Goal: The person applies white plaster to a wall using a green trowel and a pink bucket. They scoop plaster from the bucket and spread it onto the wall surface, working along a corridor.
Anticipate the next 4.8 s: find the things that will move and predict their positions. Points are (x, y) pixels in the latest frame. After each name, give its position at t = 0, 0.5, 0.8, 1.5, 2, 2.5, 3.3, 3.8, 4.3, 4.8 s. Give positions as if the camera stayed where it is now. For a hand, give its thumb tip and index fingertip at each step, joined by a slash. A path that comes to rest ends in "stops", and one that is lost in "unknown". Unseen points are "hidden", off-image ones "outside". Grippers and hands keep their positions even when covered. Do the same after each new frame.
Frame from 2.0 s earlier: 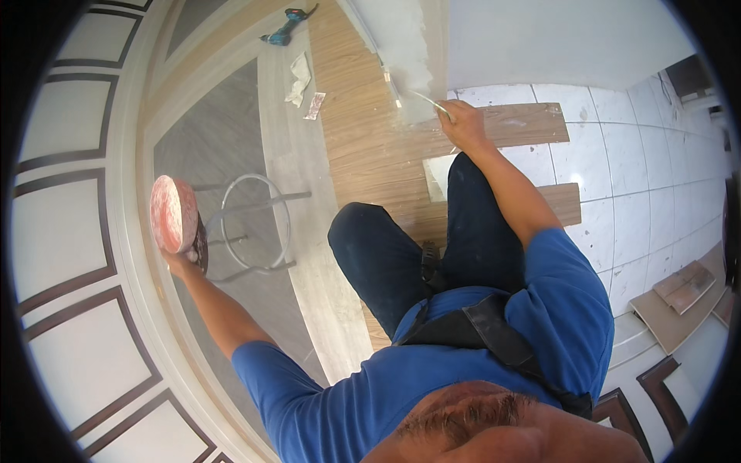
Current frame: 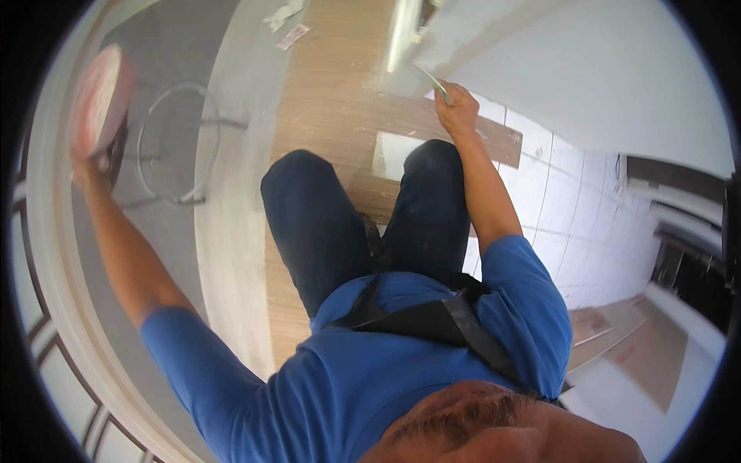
pink plaster bucket: (101, 101) (85, 116) (81, 123) (79, 119) (81, 119) (85, 117) (93, 112) (95, 113) (93, 114) (181, 49)
green plastic trowel: (433, 81) (405, 80) (412, 84) (404, 74) (417, 74) (416, 77) (442, 70) (448, 81) (459, 109) (503, 117)
left hand: (77, 149)/(76, 158) (63, 155)/(63, 160) (65, 154)/(64, 161) (61, 161)/(59, 165) (59, 162)/(62, 166) (61, 162)/(63, 168) (68, 154)/(77, 164) (68, 153)/(79, 163) (71, 151)/(80, 158) (129, 76)/(136, 77)
right hand: (435, 89)/(436, 82) (414, 93)/(413, 82) (420, 99)/(422, 87) (414, 91)/(415, 80) (422, 90)/(423, 79) (422, 90)/(424, 78) (449, 82)/(451, 71) (455, 91)/(456, 83) (480, 117)/(486, 105) (528, 126)/(527, 100)

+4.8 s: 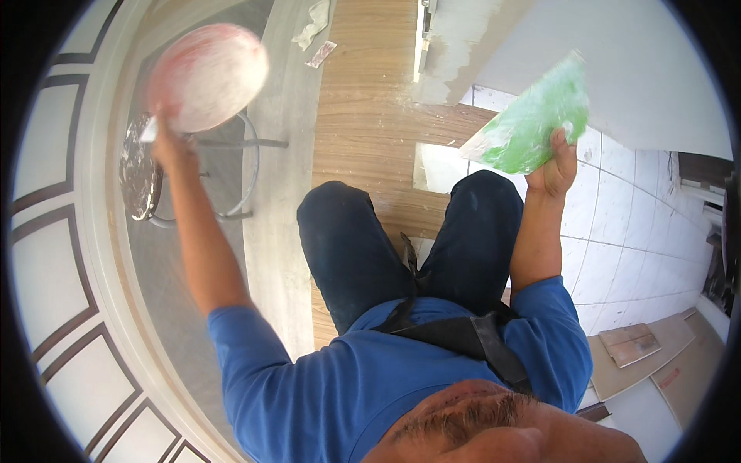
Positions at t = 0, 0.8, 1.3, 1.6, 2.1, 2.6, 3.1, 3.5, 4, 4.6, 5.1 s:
pink plaster bucket: (208, 78) (338, 104) (358, 133) (367, 138) (389, 138) (383, 141) (366, 142) (360, 127) (338, 140) (331, 158) (336, 155)
green plastic trowel: (533, 122) (402, 122) (386, 138) (399, 151) (423, 173) (413, 164) (387, 143) (392, 127) (444, 117) (436, 105) (456, 90)
left hand: (162, 107)/(171, 106) (310, 105)/(308, 113) (331, 112)/(325, 122) (354, 117)/(341, 127) (384, 119)/(371, 122) (379, 119)/(362, 121) (357, 120)/(342, 125) (339, 107)/(331, 120) (321, 123)/(313, 131) (311, 141)/(304, 141) (313, 142)/(310, 138)
right hand: (559, 130)/(558, 99) (417, 127)/(407, 119) (406, 140)/(399, 136) (410, 150)/(403, 145) (418, 156)/(419, 153) (408, 157)/(409, 151) (400, 147)/(400, 143) (410, 140)/(385, 129) (461, 132)/(447, 117) (452, 114)/(443, 105) (466, 98)/(465, 91)

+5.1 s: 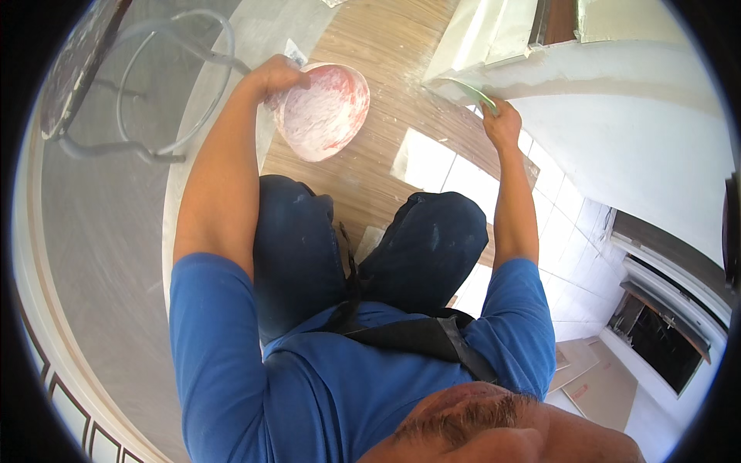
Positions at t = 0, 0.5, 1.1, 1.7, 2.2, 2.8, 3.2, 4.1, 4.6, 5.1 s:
green plastic trowel: (476, 94) (439, 103) (461, 96) (486, 98) (452, 104) (451, 94) (476, 102) (463, 100) (468, 94) (468, 92)
right hand: (483, 106)/(484, 99) (449, 117)/(444, 107) (469, 114)/(468, 98) (493, 104)/(497, 101) (459, 120)/(456, 105) (457, 113)/(458, 95) (475, 117)/(479, 107) (476, 113)/(481, 110) (477, 104)/(480, 104) (477, 104)/(478, 103)

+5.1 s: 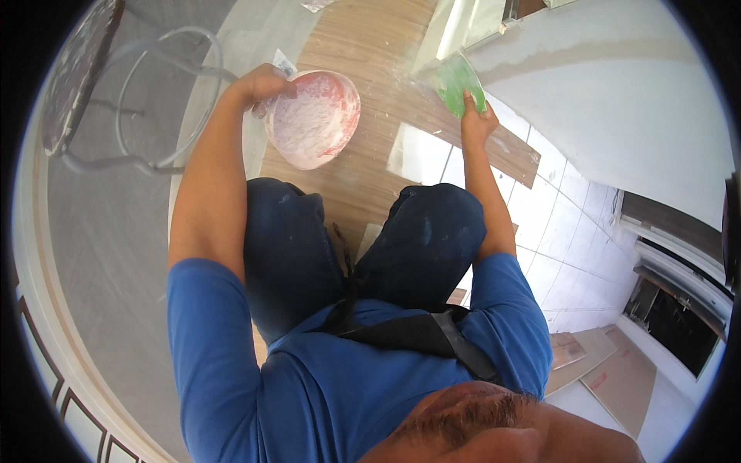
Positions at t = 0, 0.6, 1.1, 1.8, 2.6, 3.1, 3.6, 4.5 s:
green plastic trowel: (456, 83) (452, 86) (454, 90) (447, 91) (456, 93) (438, 102) (427, 90) (455, 92)
right hand: (466, 94)/(468, 94) (463, 97)/(464, 96) (462, 100)/(463, 99) (453, 102)/(453, 100) (465, 104)/(465, 104) (448, 121)/(442, 103) (437, 105)/(431, 93) (457, 110)/(456, 93)

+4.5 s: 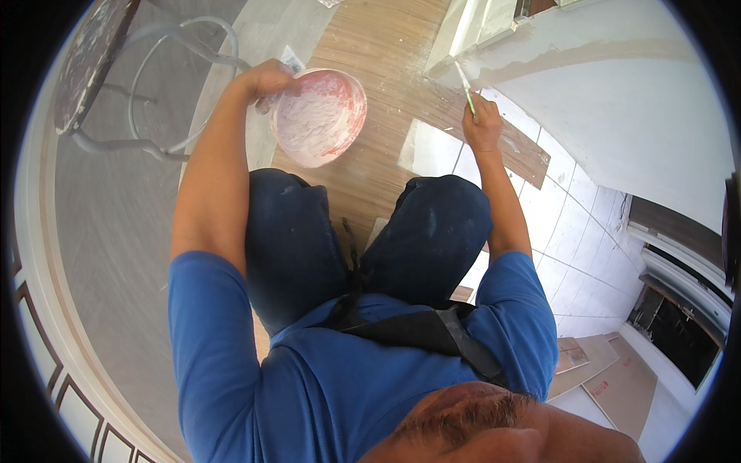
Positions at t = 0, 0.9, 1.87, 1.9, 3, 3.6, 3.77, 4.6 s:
green plastic trowel: (467, 89) (434, 80) (437, 83) (438, 83) (459, 86) (470, 95) (455, 84) (478, 88)
right hand: (469, 107)/(468, 89) (449, 90)/(444, 88) (449, 95)/(446, 91) (449, 94)/(446, 91) (468, 98)/(467, 90) (473, 104)/(474, 97) (463, 97)/(462, 89) (481, 97)/(481, 90)

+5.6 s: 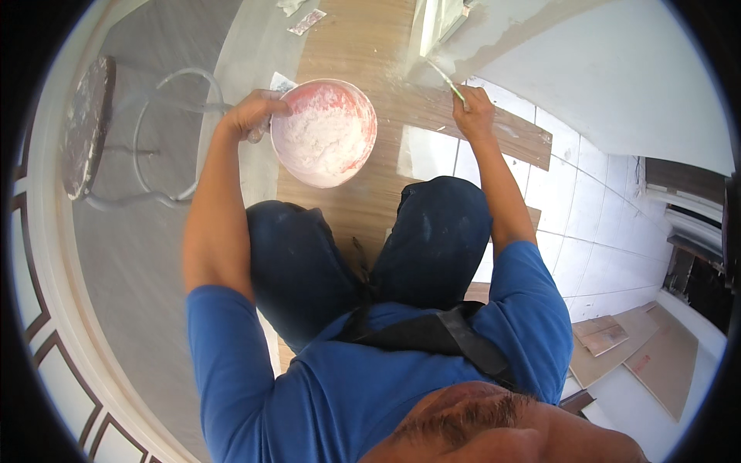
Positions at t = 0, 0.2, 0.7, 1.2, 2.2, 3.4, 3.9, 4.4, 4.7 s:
pink plaster bucket: (324, 133) (325, 131) (324, 118) (328, 116) (308, 86) (255, 94) (259, 98) (257, 97) (268, 93)
green plastic trowel: (449, 83) (436, 84) (431, 87) (471, 84) (505, 119) (470, 104) (438, 96) (442, 98) (469, 106)
left hand: (289, 109)/(291, 110) (286, 106)/(288, 109) (272, 109)/(282, 109) (282, 104)/(290, 105) (253, 87)/(273, 80) (203, 103)/(220, 89) (207, 101)/(224, 88) (204, 100)/(222, 87) (213, 96)/(230, 86)
right hand: (454, 94)/(451, 83) (447, 95)/(443, 84) (450, 101)/(445, 90) (481, 104)/(481, 90) (515, 134)/(516, 127) (473, 109)/(473, 106) (443, 94)/(444, 94) (448, 96)/(452, 95) (478, 114)/(475, 105)

